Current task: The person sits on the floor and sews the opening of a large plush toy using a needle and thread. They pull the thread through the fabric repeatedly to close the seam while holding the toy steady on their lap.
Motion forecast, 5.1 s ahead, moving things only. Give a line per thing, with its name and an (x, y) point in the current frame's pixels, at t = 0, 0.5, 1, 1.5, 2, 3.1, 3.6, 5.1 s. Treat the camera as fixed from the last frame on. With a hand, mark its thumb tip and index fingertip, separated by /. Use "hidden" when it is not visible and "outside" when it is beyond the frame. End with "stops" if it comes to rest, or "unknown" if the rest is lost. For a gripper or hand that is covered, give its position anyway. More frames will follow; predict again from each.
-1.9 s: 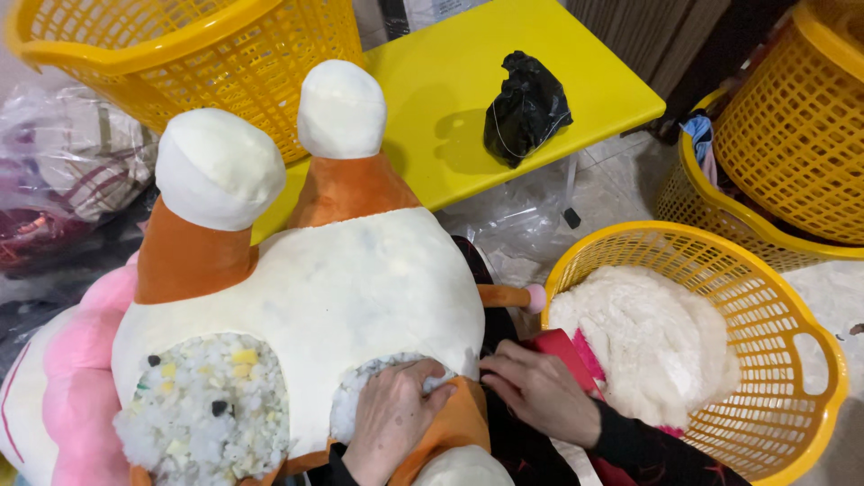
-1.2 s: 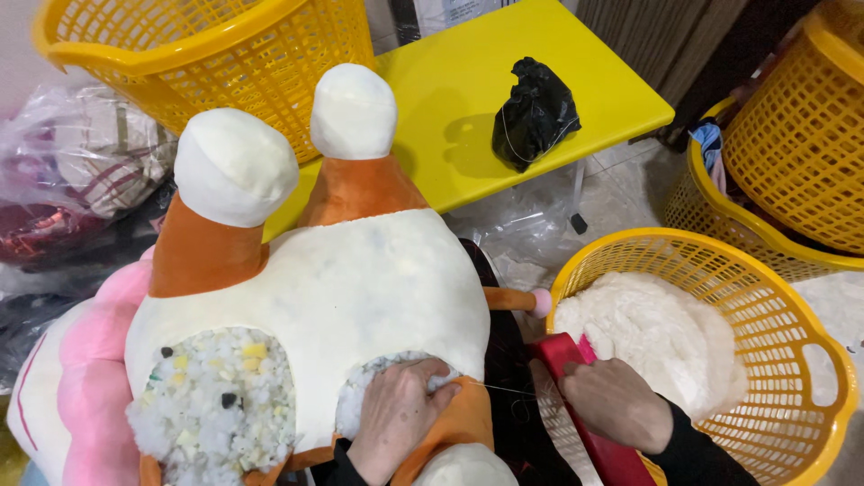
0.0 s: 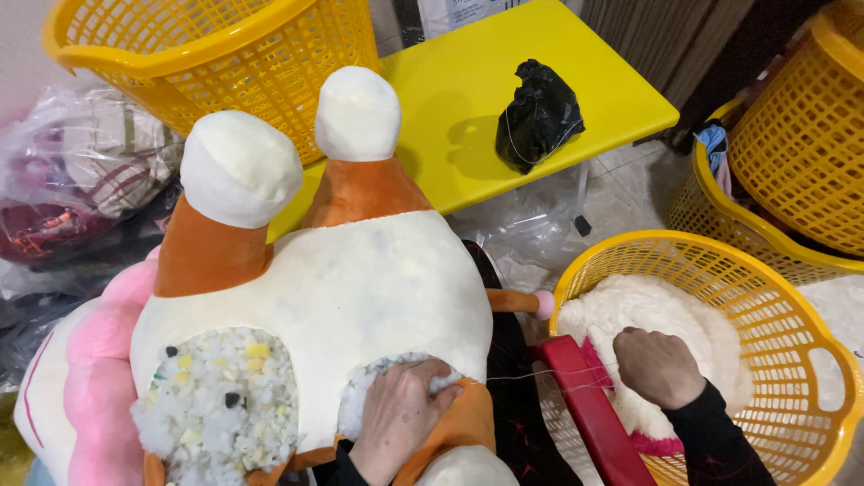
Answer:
sewing needle with white thread: (598, 367) (459, 373) (468, 368) (460, 375) (474, 368) (483, 366) (505, 368) (501, 354)
right hand: (630, 351)/(634, 357) (470, 381)/(461, 371) (474, 372)/(476, 363) (473, 378)/(470, 368) (479, 364)/(482, 359) (483, 394)/(485, 384) (515, 393)/(518, 388) (513, 355)/(512, 346)

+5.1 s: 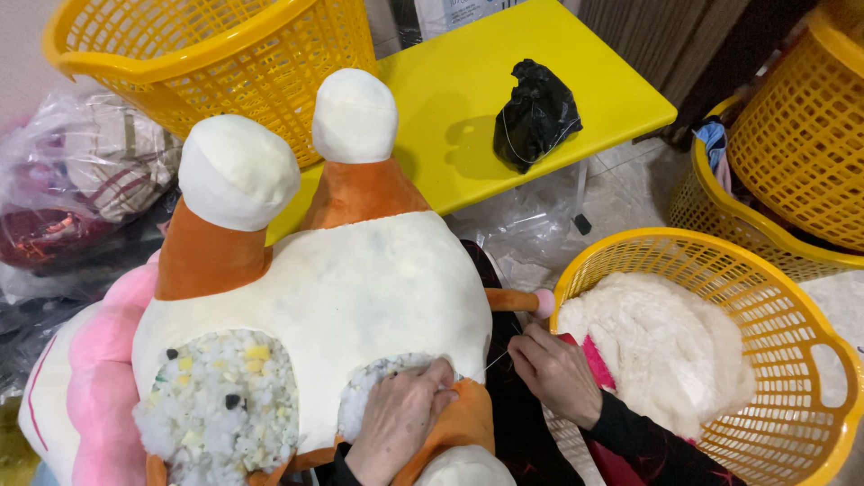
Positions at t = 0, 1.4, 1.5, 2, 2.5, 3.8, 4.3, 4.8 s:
sewing needle with white thread: (504, 354) (478, 361) (472, 363) (465, 369) (466, 368) (466, 374) stops
right hand: (515, 355)/(514, 347) (504, 369)/(488, 361) (494, 364)/(477, 360) (486, 369)/(472, 363) (486, 366)/(472, 364) (474, 369)/(472, 371) stops

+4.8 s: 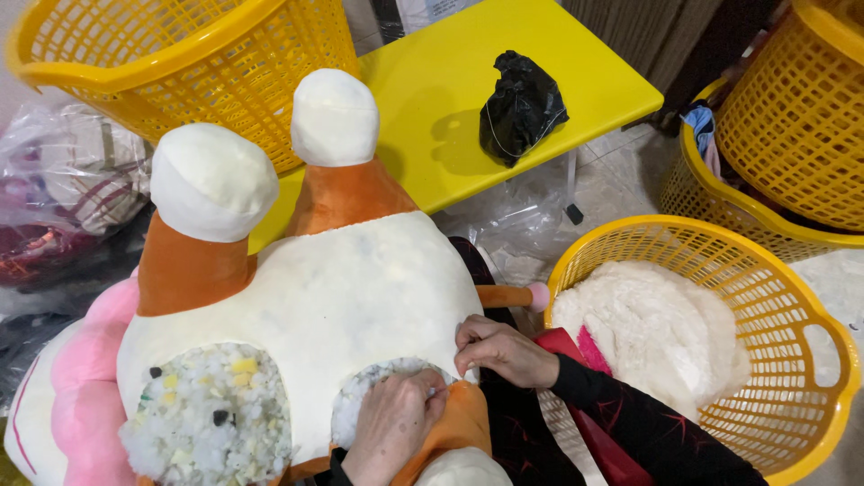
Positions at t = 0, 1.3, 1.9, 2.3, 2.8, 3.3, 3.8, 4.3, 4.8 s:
sewing needle with white thread: (459, 374) (460, 373) (461, 372) (465, 371) (464, 374) (460, 377) (462, 378) (449, 385) (440, 380)
right hand: (468, 368)/(466, 373) (464, 369)/(465, 373) (466, 369)/(465, 372) (472, 369)/(469, 372) (469, 371)/(468, 375) (466, 379)/(465, 379) (468, 381)/(465, 372) (468, 399)/(455, 388) (466, 402)/(453, 391)

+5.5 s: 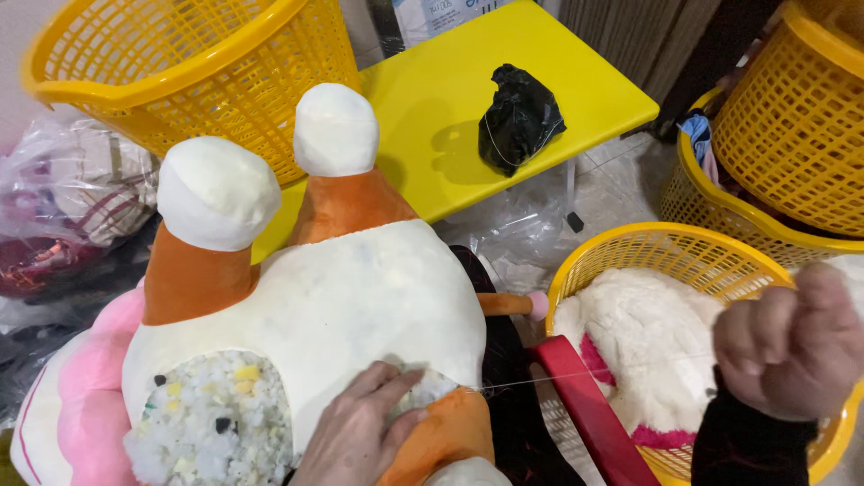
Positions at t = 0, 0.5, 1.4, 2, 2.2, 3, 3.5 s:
sewing needle with white thread: (635, 367) (633, 351) (379, 233) (466, 282) (452, 307) (405, 356) (396, 344)
left hand: (418, 404)/(415, 364) (437, 379)/(456, 357) (270, 137)/(259, 133) (443, 371)/(460, 352) (442, 386)/(444, 380) (382, 338)/(379, 329) (327, 289)/(322, 287)
right hand: (827, 311)/(804, 292) outside (516, 284)/(504, 275) (482, 285)/(471, 275) (464, 318)/(451, 302) (426, 385)/(426, 379) (421, 372)/(421, 366)

